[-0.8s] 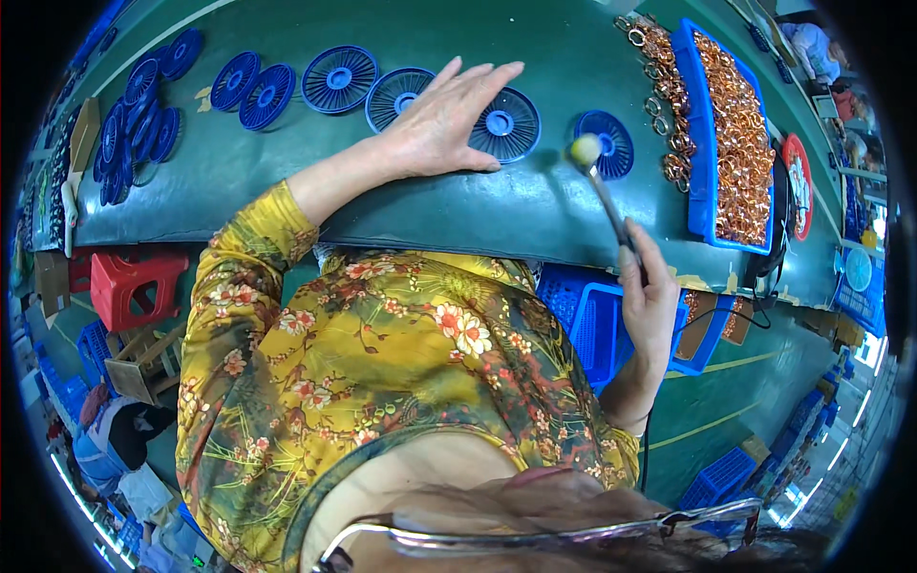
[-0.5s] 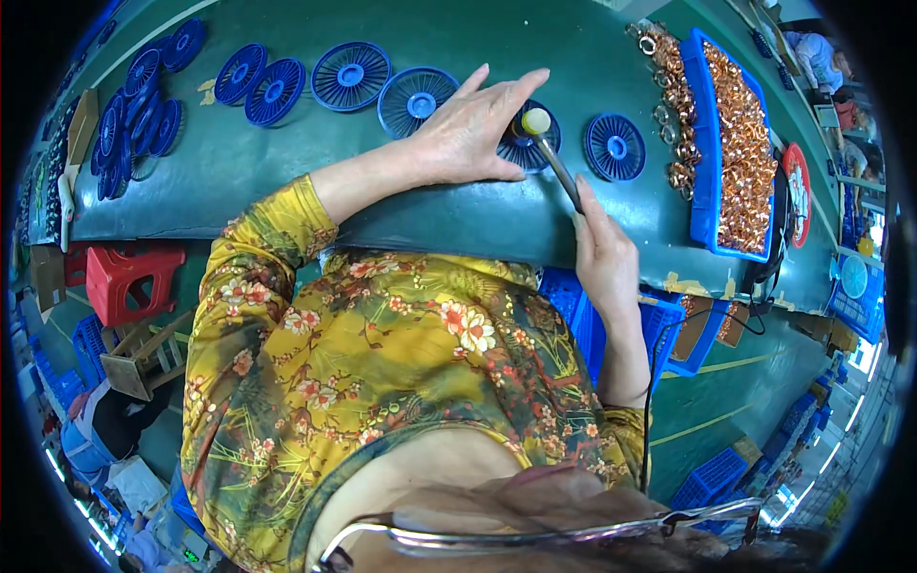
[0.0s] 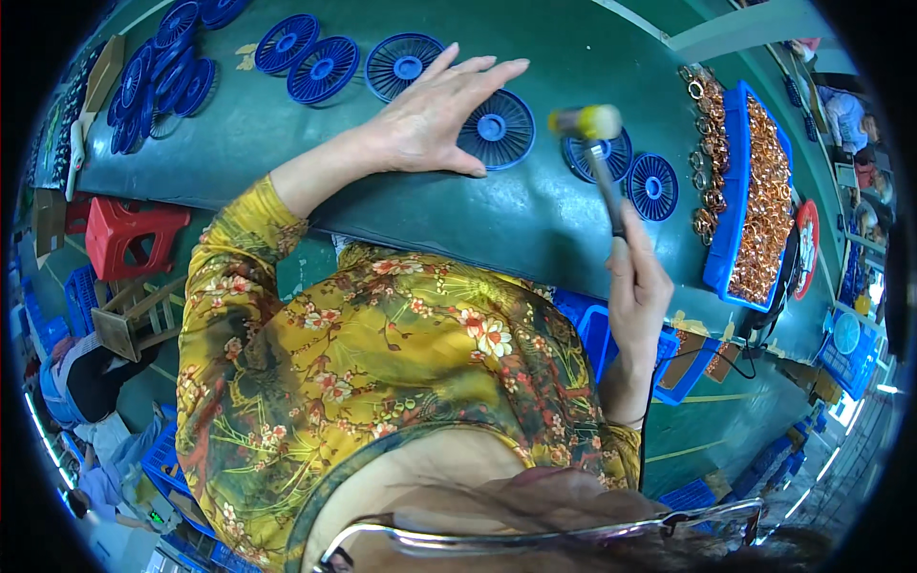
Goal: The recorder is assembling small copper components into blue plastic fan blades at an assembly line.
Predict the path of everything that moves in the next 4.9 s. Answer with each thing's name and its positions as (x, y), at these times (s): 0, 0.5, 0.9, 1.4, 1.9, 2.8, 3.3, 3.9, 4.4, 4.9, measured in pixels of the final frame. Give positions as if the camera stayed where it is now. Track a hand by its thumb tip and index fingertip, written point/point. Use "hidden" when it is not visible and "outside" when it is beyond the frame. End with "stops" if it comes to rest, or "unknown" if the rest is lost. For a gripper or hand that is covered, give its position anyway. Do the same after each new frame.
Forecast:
yellow-headed mallet: (603, 179) (515, 208) (498, 138) (499, 139) (441, 120) (425, 129) (396, 94) (475, 17) (694, 149) (559, 125)
blue plastic fan grille: (652, 188) (652, 188) (652, 188) (652, 188) (652, 188) (652, 188) (652, 188) (652, 188) (658, 197) (612, 123)
blue plastic fan grille: (598, 150) (598, 150) (598, 150) (598, 150) (598, 150) (598, 150) (598, 150) (598, 150) (598, 150) (530, 101)
blue plastic fan grille: (493, 129) (541, 94) (541, 94) (541, 94) (541, 94) (541, 94) (541, 94) (541, 94) (541, 94) (435, 42)
blue plastic fan grille: (407, 67) (417, 69) (457, 119) (497, 58) stops
blue plastic fan grille: (322, 69) (322, 69) (322, 69) (359, 77) (395, 91) (445, 27) stops
blue plastic fan grille: (287, 43) (287, 43) (287, 43) (287, 43) (287, 43) (303, 43) (337, 81) (335, 66) (333, 77) outside
left hand: (480, 162)/(524, 65) (420, 108)/(434, 7) (452, 149)/(467, 39) (381, 123)/(387, 89) (399, 125)/(380, 37) (341, 61)/(293, 9) (373, 113)/(331, 33) (359, 90)/(344, 46) (349, 77)/(351, 72) (461, 134)/(479, 47)
right hand: (611, 246)/(620, 208) (553, 245)/(547, 207) (531, 187)/(529, 149) (535, 189)/(535, 157) (506, 155)/(498, 113) (472, 157)/(470, 130) (450, 121)/(447, 89) (513, 89)/(511, 57) (666, 191)/(676, 198) (581, 154)/(607, 148)

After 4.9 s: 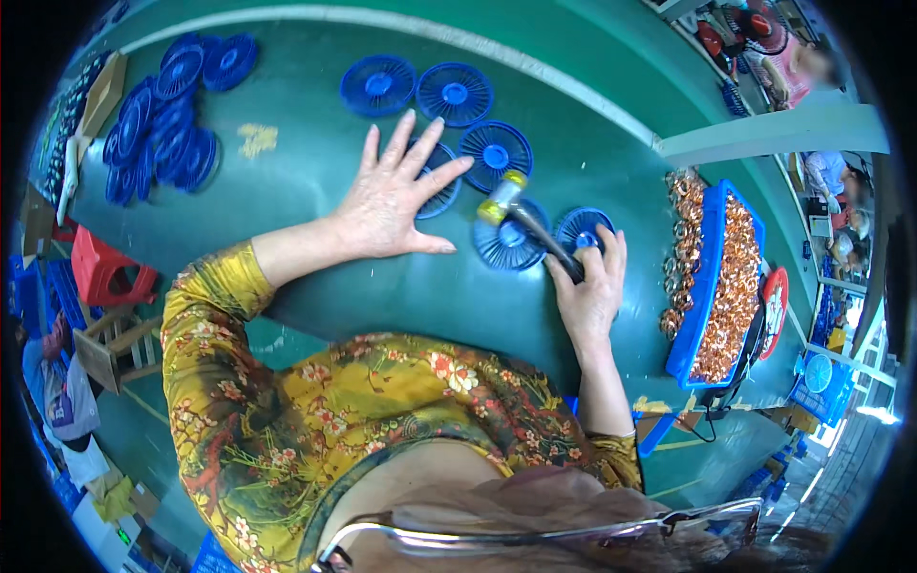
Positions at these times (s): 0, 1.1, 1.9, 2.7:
yellow-headed mallet: (536, 232) (528, 145) (531, 139) (524, 153)
blue plastic fan grille: (585, 239) (499, 34) (442, 20) (442, 20)
blue plastic fan grille: (510, 235) (522, 2) outside outside
blue plastic fan grille: (427, 179) (475, 2) outside outside
blue plastic fan grille: hidden hidden (220, 41) (370, 99)
blue plastic fan grille: hidden (187, 73) (224, 77) (334, 204)
blue plastic fan grille: hidden hidden (254, 50) (386, 153)
left hand: (444, 244)/(468, 158) (529, 43)/(539, 15) (259, 29)/(231, 39) (405, 153)/(385, 103)
right hand: (554, 260)/(578, 256) (551, 170)/(565, 161) (553, 163)/(568, 154) (538, 185)/(559, 177)

